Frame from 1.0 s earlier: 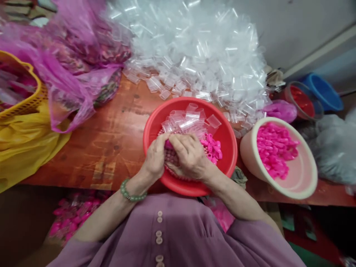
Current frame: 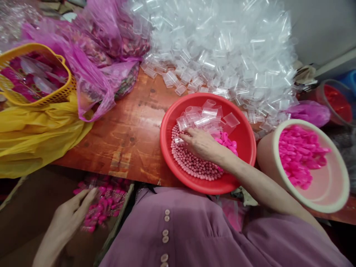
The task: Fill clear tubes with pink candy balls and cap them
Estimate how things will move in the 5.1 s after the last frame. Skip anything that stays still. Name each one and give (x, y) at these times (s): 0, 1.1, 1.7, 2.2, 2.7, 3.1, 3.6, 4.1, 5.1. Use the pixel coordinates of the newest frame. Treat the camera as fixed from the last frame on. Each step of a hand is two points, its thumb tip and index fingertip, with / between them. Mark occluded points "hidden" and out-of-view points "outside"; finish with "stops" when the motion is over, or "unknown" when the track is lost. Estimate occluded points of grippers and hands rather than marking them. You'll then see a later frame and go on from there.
clear plastic tube: (179, 139) hidden (190, 148) (195, 141) (193, 140) (196, 141) (196, 140) (197, 147) (196, 140)
bright pink cap: hidden hidden hidden hidden hidden (224, 138) (207, 140) (209, 138) (219, 127)
left hand: (94, 195)/(96, 194) (170, 139)/(164, 145) (191, 156)/(189, 131) (202, 147)/(203, 143) (205, 150)/(204, 141) (209, 151)/(207, 146) (208, 149)/(206, 142) (211, 155)/(207, 150) (210, 147)/(202, 145)
right hand: (186, 142)/(182, 138) (193, 159)/(182, 163) (192, 159)/(182, 147) (203, 149)/(202, 140) (213, 140)/(210, 129) (223, 142)/(219, 143) (207, 142)/(210, 141) (209, 149)/(206, 143) (208, 133)/(207, 125)

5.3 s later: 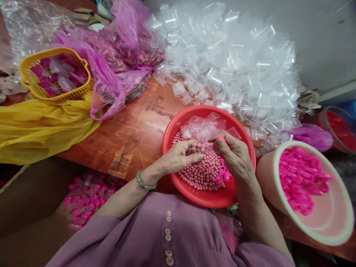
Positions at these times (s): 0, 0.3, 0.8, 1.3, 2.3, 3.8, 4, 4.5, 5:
bright pink cap: (221, 139) (211, 143) (212, 151) (214, 153) hidden (220, 143) (218, 144) (204, 138) (200, 142)
left hand: (210, 159)/(203, 154) (213, 159)/(208, 155) (213, 166)/(215, 152) (213, 168)/(211, 155) (196, 161)/(203, 148) (197, 135)/(204, 145) (204, 150)/(204, 145) (206, 155)/(211, 146) (207, 154)/(203, 154)
right hand: (216, 138)/(206, 140) (204, 143)/(201, 146) (197, 160)/(199, 150) (197, 160)/(199, 152) (225, 138)/(212, 142) (216, 143)/(215, 137) (212, 146)/(211, 139) (204, 141)/(205, 131) (201, 145)/(198, 138)

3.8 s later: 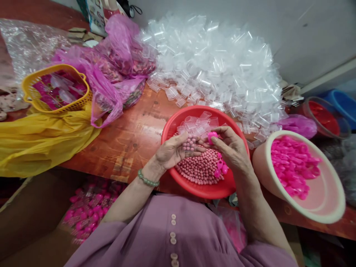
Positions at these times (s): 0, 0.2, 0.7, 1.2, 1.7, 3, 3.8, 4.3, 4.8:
bright pink cap: (212, 136) (211, 138) (198, 133) (195, 137) (194, 138) (192, 141) hidden hidden hidden
left hand: (191, 131)/(199, 139) (198, 144)/(199, 140) (201, 147)/(205, 140) (202, 147)/(199, 149) (200, 146)/(197, 150) (193, 132)/(196, 143) unknown
right hand: (209, 137)/(209, 132) (207, 141)/(205, 135) (198, 135)/(198, 127) (196, 140)/(193, 134) (187, 157)/(188, 133) (186, 156)/(189, 134) (219, 136)/(218, 131) (201, 145)/(202, 140) (190, 142)/(193, 143)

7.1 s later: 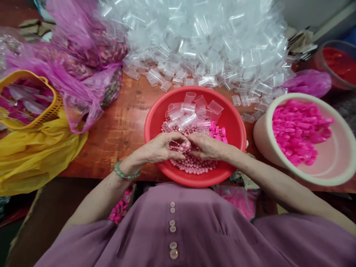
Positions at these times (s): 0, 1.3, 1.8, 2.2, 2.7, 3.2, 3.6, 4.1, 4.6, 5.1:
clear plastic tube: (183, 147) (175, 140) (178, 147) (175, 141) (177, 139) (177, 138) (175, 137) (165, 138) (171, 138) (171, 137)
bright pink cap: hidden hidden hidden hidden hidden (213, 129) (203, 132) (181, 141) (184, 140) (184, 139)
left hand: (187, 157)/(188, 146) (183, 150)/(185, 140) (185, 157)/(192, 144) (182, 145)/(186, 144) (184, 142)/(188, 141) (185, 139)/(186, 137) (188, 142)/(183, 141) (182, 141)/(179, 139) (187, 145)/(182, 136) (185, 145)/(185, 133)
right hand: (192, 151)/(187, 147) (190, 159)/(185, 152) (181, 152)/(184, 149) (193, 146)/(196, 137) (207, 133)/(206, 132) (213, 135)/(212, 133) (202, 134)/(205, 136) (183, 145)/(183, 138) (184, 146)/(176, 135) (183, 146)/(178, 134)

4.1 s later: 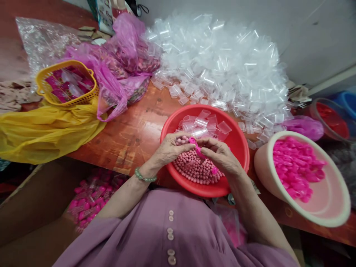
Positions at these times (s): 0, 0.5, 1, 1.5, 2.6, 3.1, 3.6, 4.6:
clear plastic tube: (182, 141) (187, 142) (188, 141) (188, 142) (195, 136) (193, 141) (192, 143) (190, 138)
bright pink cap: (196, 146) (200, 145) (200, 145) (217, 135) (207, 128) (201, 130) (201, 133) (195, 131)
left hand: (198, 146)/(194, 144) (202, 151)/(197, 143) (201, 150)/(200, 141) (189, 138)/(196, 135) (204, 141)/(206, 135) (201, 142)/(201, 144) (197, 143)/(199, 146) (197, 137)/(196, 143)
right hand: (199, 150)/(197, 145) (199, 151)/(194, 140) (199, 151)/(196, 139) (217, 135)/(216, 126) (207, 129)/(212, 124) (201, 132)/(203, 126) (202, 138)/(200, 134) (186, 146)/(194, 126)

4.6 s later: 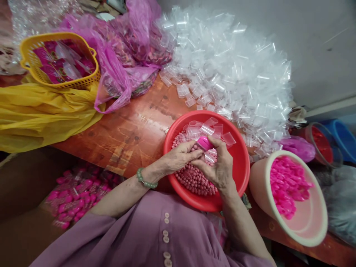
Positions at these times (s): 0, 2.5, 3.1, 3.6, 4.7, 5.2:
clear plastic tube: hidden hidden (198, 164) (200, 159) stops
left hand: (209, 151)/(204, 155) (90, 170)/(94, 162) (201, 173)/(203, 163) (208, 169)/(208, 165) stops
right hand: (193, 156)/(205, 137) (192, 171)/(189, 167) (200, 169)/(198, 163) (212, 161)/(211, 157) (204, 167)/(205, 164) (206, 162)/(204, 156)

